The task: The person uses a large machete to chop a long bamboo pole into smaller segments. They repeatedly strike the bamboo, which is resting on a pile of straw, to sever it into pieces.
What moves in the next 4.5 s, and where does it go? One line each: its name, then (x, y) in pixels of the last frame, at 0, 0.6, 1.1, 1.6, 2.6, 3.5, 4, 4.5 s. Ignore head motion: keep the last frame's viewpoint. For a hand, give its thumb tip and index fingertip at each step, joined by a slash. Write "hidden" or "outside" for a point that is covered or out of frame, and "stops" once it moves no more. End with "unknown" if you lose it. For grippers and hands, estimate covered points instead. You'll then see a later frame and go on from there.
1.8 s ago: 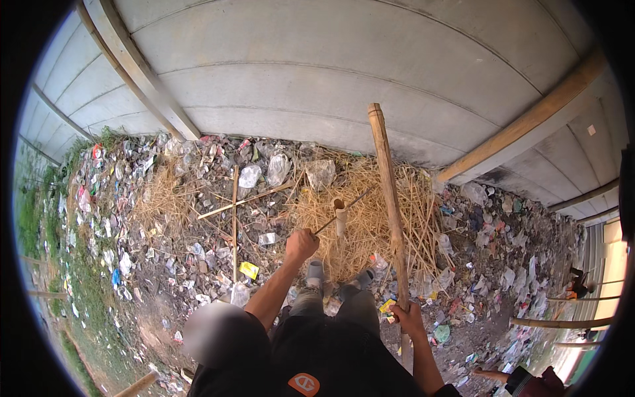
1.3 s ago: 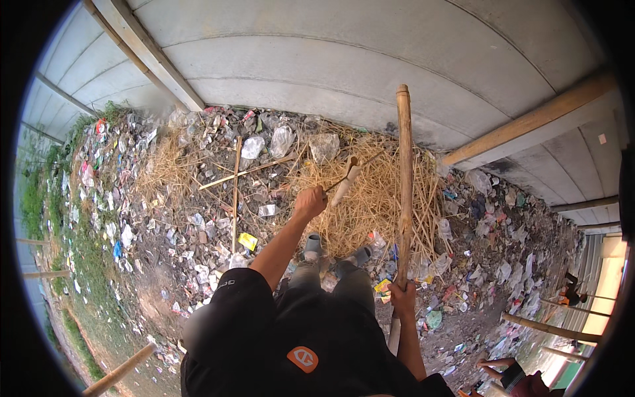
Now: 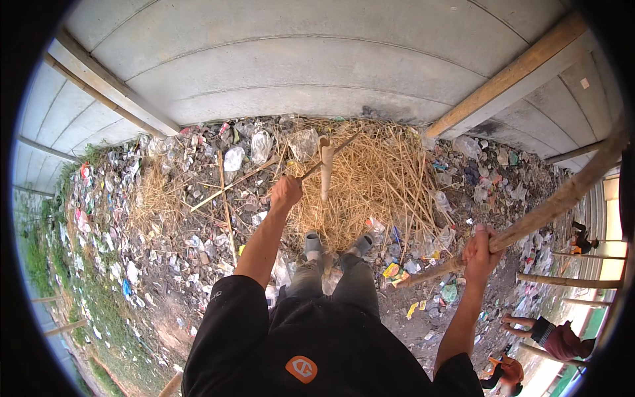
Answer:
machete: (319, 164) (327, 154) (340, 160) (327, 173) (340, 169) (345, 168) (342, 171) (333, 185)
short hollow bamboo segment: (325, 171) (331, 164) (341, 169) (337, 175) (345, 175) (351, 172) (351, 174) (341, 185)
long wooden stick: (516, 232) (547, 203) (451, 193) (399, 230) (431, 202) (507, 209) (491, 177) (421, 216)
left hand: (297, 185)/(294, 187) (305, 168)/(301, 173) (314, 176)/(310, 179) (310, 192)/(302, 198) (320, 192)/(310, 203) (322, 190)/(314, 197) (322, 189)/(311, 199) (310, 213)/(300, 214)
right hand: (475, 231)/(469, 241) (515, 186)/(520, 207) (440, 233)/(439, 240) (409, 274)/(412, 271) (440, 233)/(444, 236) (462, 227)/(464, 232) (470, 210)/(470, 220) (428, 261)/(429, 252)

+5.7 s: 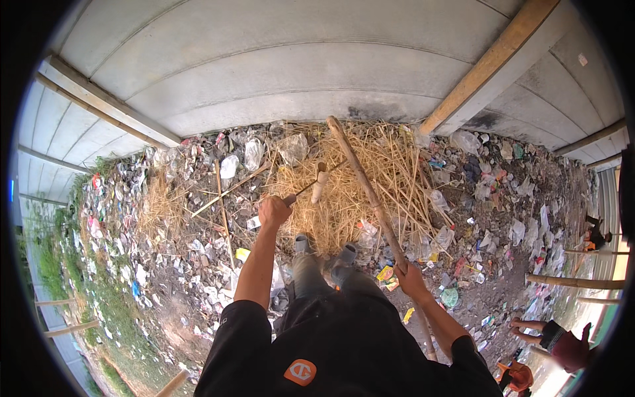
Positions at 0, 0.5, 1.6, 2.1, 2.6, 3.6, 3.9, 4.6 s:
machete: (312, 184) (302, 183) (299, 210) (299, 220) (336, 220) (336, 206) (308, 191) (327, 223)
short hollow bamboo segment: (319, 185) (311, 183) (294, 207) (292, 212) (317, 205) (335, 177) (300, 163) (327, 204)
long wooden stick: (387, 228) (381, 216) (364, 168) (365, 248) stops
left hand: (287, 199)/(277, 204) (281, 195)/(272, 205) (284, 240)/(286, 244) (304, 251)/(303, 254) (324, 267)/(316, 251) (251, 238)/(252, 234) (238, 229)/(240, 221) (227, 289)/(226, 283)
right hand: (398, 260)/(404, 256) (399, 268)/(404, 270) (397, 229)/(408, 216) (377, 228)/(390, 215) (333, 232)/(334, 235) (330, 239)/(334, 245) (300, 243)/(310, 243) (317, 251)/(321, 255)

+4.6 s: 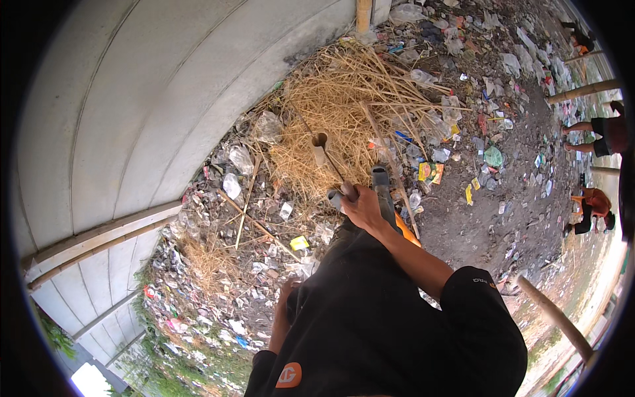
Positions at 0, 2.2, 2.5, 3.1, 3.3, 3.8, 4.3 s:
machete: (332, 165) hidden (362, 63) outside (315, 45) (325, 137) outside
short hollow bamboo segment: (319, 149) hidden (330, 92) outside (250, 64) (317, 146) hidden
left hand: (301, 283)/(298, 278) (374, 259)/(371, 259) (365, 264)/(362, 263) (369, 274)/(366, 273) (342, 252)/(338, 250) (385, 301)/(382, 302) (393, 279)/(391, 278)

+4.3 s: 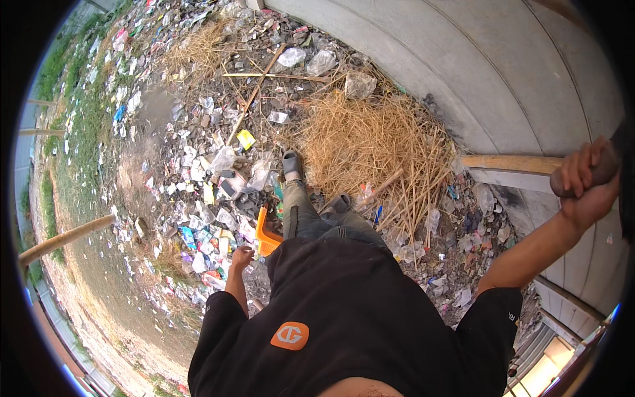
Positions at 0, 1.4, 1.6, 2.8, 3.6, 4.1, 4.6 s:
machete: (585, 174) (384, 120) (438, 64) hidden hidden (431, 118) hidden
short hollow bamboo segment: hidden (376, 126) (416, 55) hidden hidden (408, 127) hidden
left hand: (252, 250)/(251, 248) (234, 247)/(230, 241) (234, 249)/(230, 244) (255, 204)/(253, 201) (244, 221)/(241, 217) (242, 239)/(239, 234) (250, 184)/(247, 178)
right hand: (619, 159)/(587, 158) (382, 142)/(380, 158) (421, 91)/(422, 109) unknown

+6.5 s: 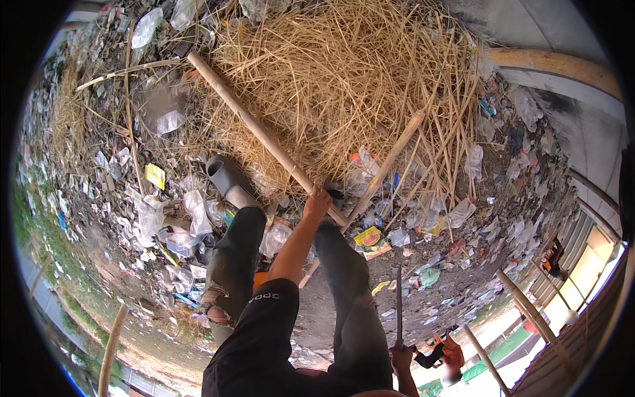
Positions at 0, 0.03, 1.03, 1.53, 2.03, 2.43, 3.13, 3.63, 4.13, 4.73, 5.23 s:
machete: (399, 310) (399, 308) (556, 233) hidden hidden outside hidden hidden hidden (568, 289) (472, 257)
short hollow bamboo segment: (266, 139) (266, 142) hidden (289, 322) outside outside (436, 338) (490, 252) (512, 241) (479, 247) (414, 232)
right hand: (391, 345)/(391, 350) (391, 343)/(391, 346) (482, 337)/(486, 337) unknown

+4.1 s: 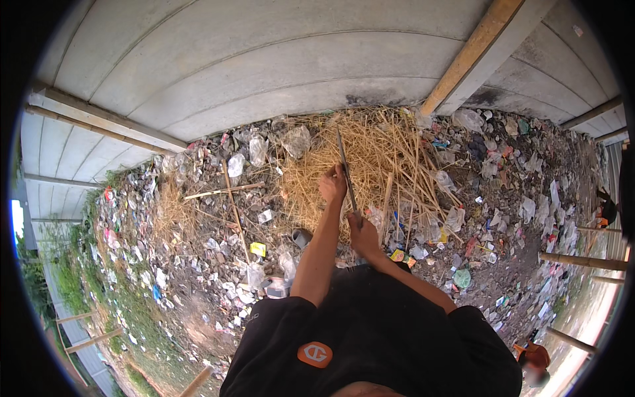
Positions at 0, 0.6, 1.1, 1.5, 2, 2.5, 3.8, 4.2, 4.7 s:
machete: (348, 181) (351, 182) (417, 218) (420, 240) (419, 265) (389, 260) (368, 275) (348, 276) (348, 279)
short hollow bamboo segment: (342, 184) (343, 188) (378, 217) (380, 228) (377, 237) (361, 236) (347, 255) (330, 255) (333, 255)
left hand: (338, 163)/(337, 166) (341, 168)/(340, 173) (356, 242)/(355, 238) (317, 249)/(316, 245) (318, 255)/(318, 248) (369, 234)/(364, 234) (330, 258)/(326, 261) (309, 259)/(306, 264) (313, 266)/(312, 270)
right hand: (351, 215)/(354, 223) (360, 217)/(364, 224) (416, 250)/(421, 252) (415, 263)/(418, 267) (417, 275)/(422, 279) (404, 272)/(405, 273) (400, 276)/(402, 272) (377, 278)/(382, 274) (381, 279)/(386, 275)

